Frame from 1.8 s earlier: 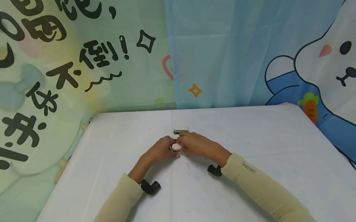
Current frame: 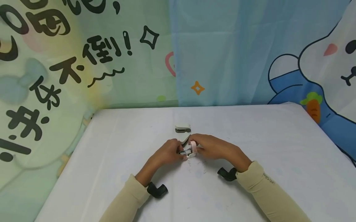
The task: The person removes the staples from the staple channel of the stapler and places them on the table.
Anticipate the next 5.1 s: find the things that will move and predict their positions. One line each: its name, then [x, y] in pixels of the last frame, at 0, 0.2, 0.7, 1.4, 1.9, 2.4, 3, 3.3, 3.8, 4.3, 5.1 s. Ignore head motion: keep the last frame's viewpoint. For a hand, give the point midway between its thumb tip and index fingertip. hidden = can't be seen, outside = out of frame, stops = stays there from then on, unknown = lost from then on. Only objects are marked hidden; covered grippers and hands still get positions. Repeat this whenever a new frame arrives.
pink mini stapler: [189, 150] [190, 151] [191, 152] [185, 154] [183, 153] [193, 151] [193, 151] [194, 151] [193, 151] [195, 151] [201, 147]
small strip of silver staples: hidden hidden hidden hidden hidden [190, 129] [198, 120] [201, 122] stops
left hand: [191, 154] [191, 154] [191, 154] [191, 154] [190, 154] [192, 154] [191, 153] [192, 154] [192, 154] [192, 154] [199, 154]
right hand: [198, 146] [203, 146] [200, 143] [195, 152] [194, 151] [199, 130] [207, 119] [210, 121] [216, 121] [207, 134] [213, 139]

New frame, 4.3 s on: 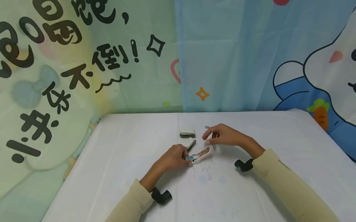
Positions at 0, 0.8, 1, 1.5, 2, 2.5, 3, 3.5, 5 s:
pink mini stapler: [199, 156] [205, 152] [210, 147] [224, 131] [230, 129] [236, 129] [233, 131] stops
left hand: [196, 159] [204, 159] [208, 152] [220, 136] [226, 133] [231, 133] [231, 133] [210, 130] [193, 150]
right hand: [211, 139] [217, 144] [222, 139] [235, 126] [241, 123] [247, 123] [235, 117] [222, 124] [199, 146]

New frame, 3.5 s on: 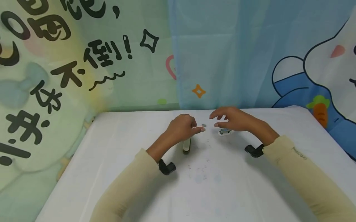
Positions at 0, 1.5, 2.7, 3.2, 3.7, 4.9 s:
white and olive mini stapler: [186, 146] [185, 147] [179, 153] [182, 153] [184, 154] [178, 156]
left hand: [206, 129] [189, 149] [186, 155] stops
right hand: [218, 122] [195, 145] [186, 154] [193, 150] [200, 151] [189, 154]

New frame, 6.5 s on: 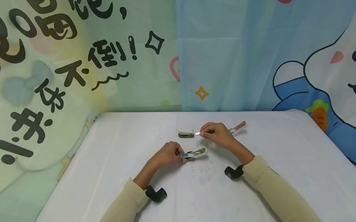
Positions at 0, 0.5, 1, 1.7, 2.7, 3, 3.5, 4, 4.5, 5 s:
white and olive mini stapler: [193, 154] [194, 155] [194, 155] [194, 153] [210, 148] [217, 146] [230, 145] [233, 144] [231, 146] [231, 146]
left hand: [191, 156] [191, 156] [191, 156] [191, 156] [207, 149] [215, 147] [226, 146] [229, 147] [229, 148] [217, 130]
right hand: [207, 134] [212, 134] [213, 135] [205, 147] [219, 139] [228, 139] [240, 138] [243, 138] [236, 133] [213, 122]

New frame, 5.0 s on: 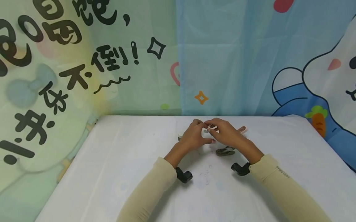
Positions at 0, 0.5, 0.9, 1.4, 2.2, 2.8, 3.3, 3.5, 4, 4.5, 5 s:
white and olive mini stapler: [181, 138] [181, 138] [184, 136] [182, 142] [177, 157] [181, 157] [178, 159] [176, 159] [173, 158] stops
left hand: [217, 134] [196, 132] [190, 138] [189, 146] [182, 158] [183, 159] stops
right hand: [212, 126] [196, 129] [192, 136] [190, 144] [184, 155] [193, 154] [194, 160] [194, 160] [187, 157] [187, 157] [185, 159]

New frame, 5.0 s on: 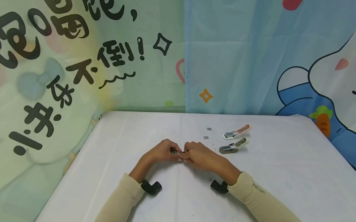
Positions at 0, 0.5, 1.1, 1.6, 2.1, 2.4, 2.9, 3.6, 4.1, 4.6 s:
white and olive mini stapler: [178, 153] [181, 154] [181, 154] [180, 154] [181, 146] [184, 140] [183, 142] [183, 145] [183, 143] [184, 140]
left hand: [189, 156] [189, 156] [189, 156] [189, 156] [189, 146] [191, 143] [192, 143] [193, 145] [192, 144] [191, 142]
right hand: [189, 156] [194, 152] [193, 151] [191, 152] [194, 145] [196, 141] [193, 143] stops

